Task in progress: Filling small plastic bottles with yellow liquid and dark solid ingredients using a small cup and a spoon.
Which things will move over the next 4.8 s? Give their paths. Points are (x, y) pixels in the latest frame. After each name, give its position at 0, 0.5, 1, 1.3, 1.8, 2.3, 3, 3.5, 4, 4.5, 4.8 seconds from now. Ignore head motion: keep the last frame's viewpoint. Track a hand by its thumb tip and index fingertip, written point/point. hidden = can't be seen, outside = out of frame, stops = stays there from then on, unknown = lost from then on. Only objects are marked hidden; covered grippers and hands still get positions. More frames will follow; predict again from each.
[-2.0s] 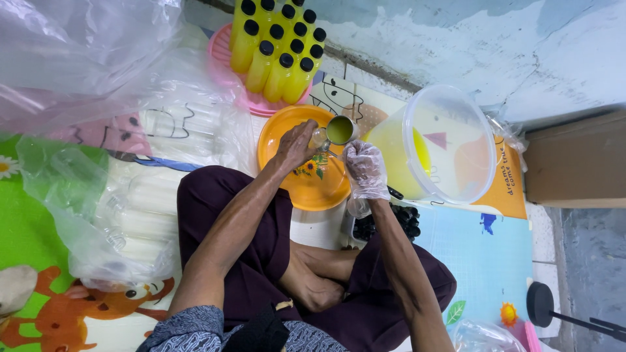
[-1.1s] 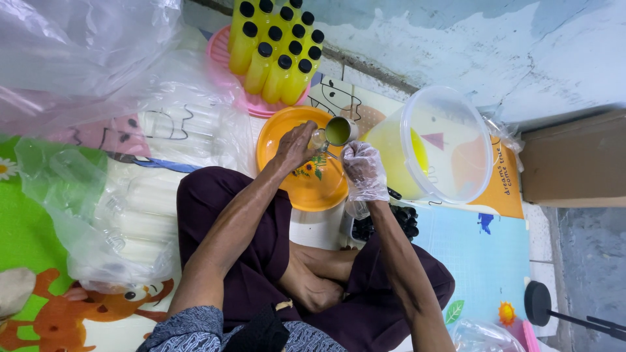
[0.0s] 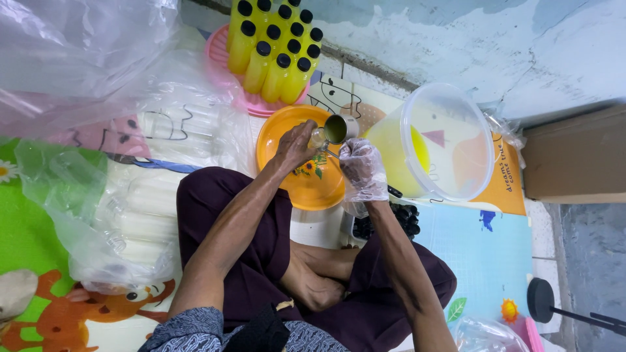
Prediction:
small metal cup with handle: (340, 128) (341, 128) (340, 127) (340, 126) (339, 125) (337, 125) (346, 160) (342, 150) (362, 160) (427, 132) (386, 140)
small clear uncapped plastic bottle: (316, 140) (316, 139) (317, 139) (317, 139) (317, 139) (317, 138) (305, 135) stops
right hand: (347, 147)/(348, 159) (345, 147)/(347, 158) (343, 145)/(346, 156) (344, 146)/(347, 155) (344, 147)/(346, 154) (341, 147)/(344, 154) (358, 173)/(350, 174) (347, 167)/(341, 172) (364, 179)/(357, 180) (431, 157)/(425, 162) (395, 146)/(396, 144)

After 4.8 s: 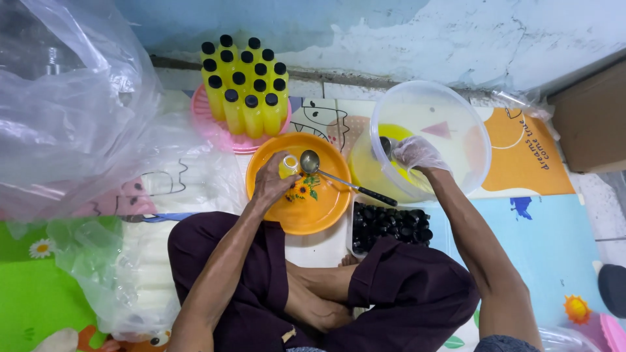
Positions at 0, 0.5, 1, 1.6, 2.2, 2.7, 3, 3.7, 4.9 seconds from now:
small metal cup with handle: (381, 148) (379, 164) (408, 118) (321, 160) (317, 151) stops
small clear uncapped plastic bottle: (289, 167) (293, 165) (290, 162) (289, 166) (295, 166) (299, 164) stops
right hand: (391, 151)/(393, 149) (391, 166)/(389, 170) (416, 133)/(416, 139) (332, 173)/(327, 180) (324, 166)/(323, 169) (339, 164)/(335, 173) stops

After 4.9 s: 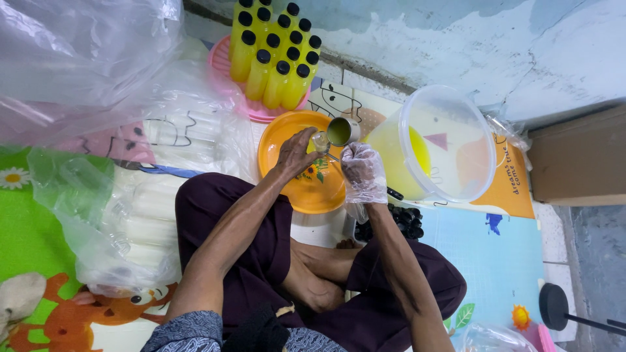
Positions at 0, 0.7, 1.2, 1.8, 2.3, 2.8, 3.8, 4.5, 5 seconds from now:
small metal cup with handle: (342, 132) (343, 130) (343, 129) (344, 129) (344, 128) (343, 126) (352, 121) (410, 129) (390, 160)
right hand: (355, 150)/(353, 160) (351, 148)/(351, 158) (349, 148)/(350, 159) (346, 148)/(348, 159) (346, 148)/(349, 158) (346, 147)/(350, 156) (362, 141)/(356, 144) (418, 139)/(417, 142) (397, 163)/(396, 162)

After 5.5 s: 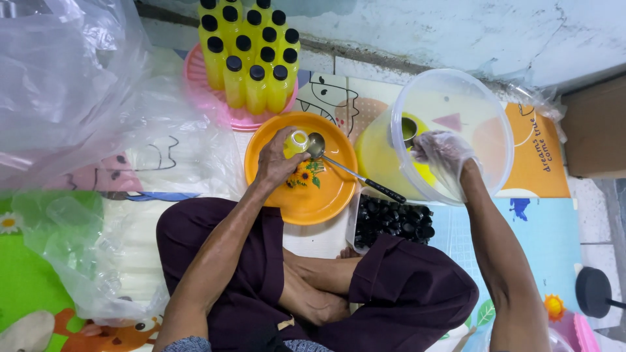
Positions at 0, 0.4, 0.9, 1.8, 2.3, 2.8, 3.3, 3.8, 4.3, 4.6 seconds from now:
small metal cup with handle: (404, 132) (438, 105) (332, 151) (326, 136) (328, 137) (327, 140) (327, 140) (330, 138) stops
small clear uncapped plastic bottle: (295, 143) (296, 146) (295, 153) (302, 153) (304, 152) stops
right hand: (415, 142)/(413, 144) (447, 129)/(445, 137) (346, 166)/(339, 169) (338, 152)/(331, 160) (341, 154)/(335, 164) (342, 156)/(335, 163) (343, 160)/(337, 165) (344, 156)/(341, 161) stops

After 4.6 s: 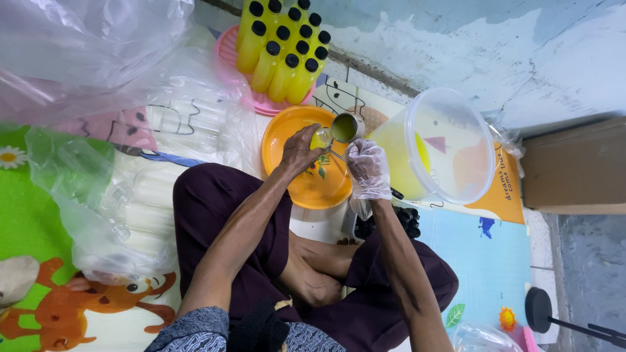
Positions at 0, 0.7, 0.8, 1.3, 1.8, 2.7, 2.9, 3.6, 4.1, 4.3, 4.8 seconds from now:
small metal cup with handle: (347, 128) (348, 127) (348, 127) (348, 126) (348, 127) (348, 126) (348, 126) (347, 125) (347, 124) (347, 124) (377, 113)
right hand: (355, 144)/(352, 154) (354, 144)/(352, 155) (354, 144)/(353, 154) (354, 143)/(354, 154) (352, 150)/(354, 158) (350, 145)/(352, 157) (352, 145)/(353, 156) (351, 146)/(353, 154) (350, 147)/(355, 154) (350, 149)/(353, 153) (383, 136)/(377, 139)

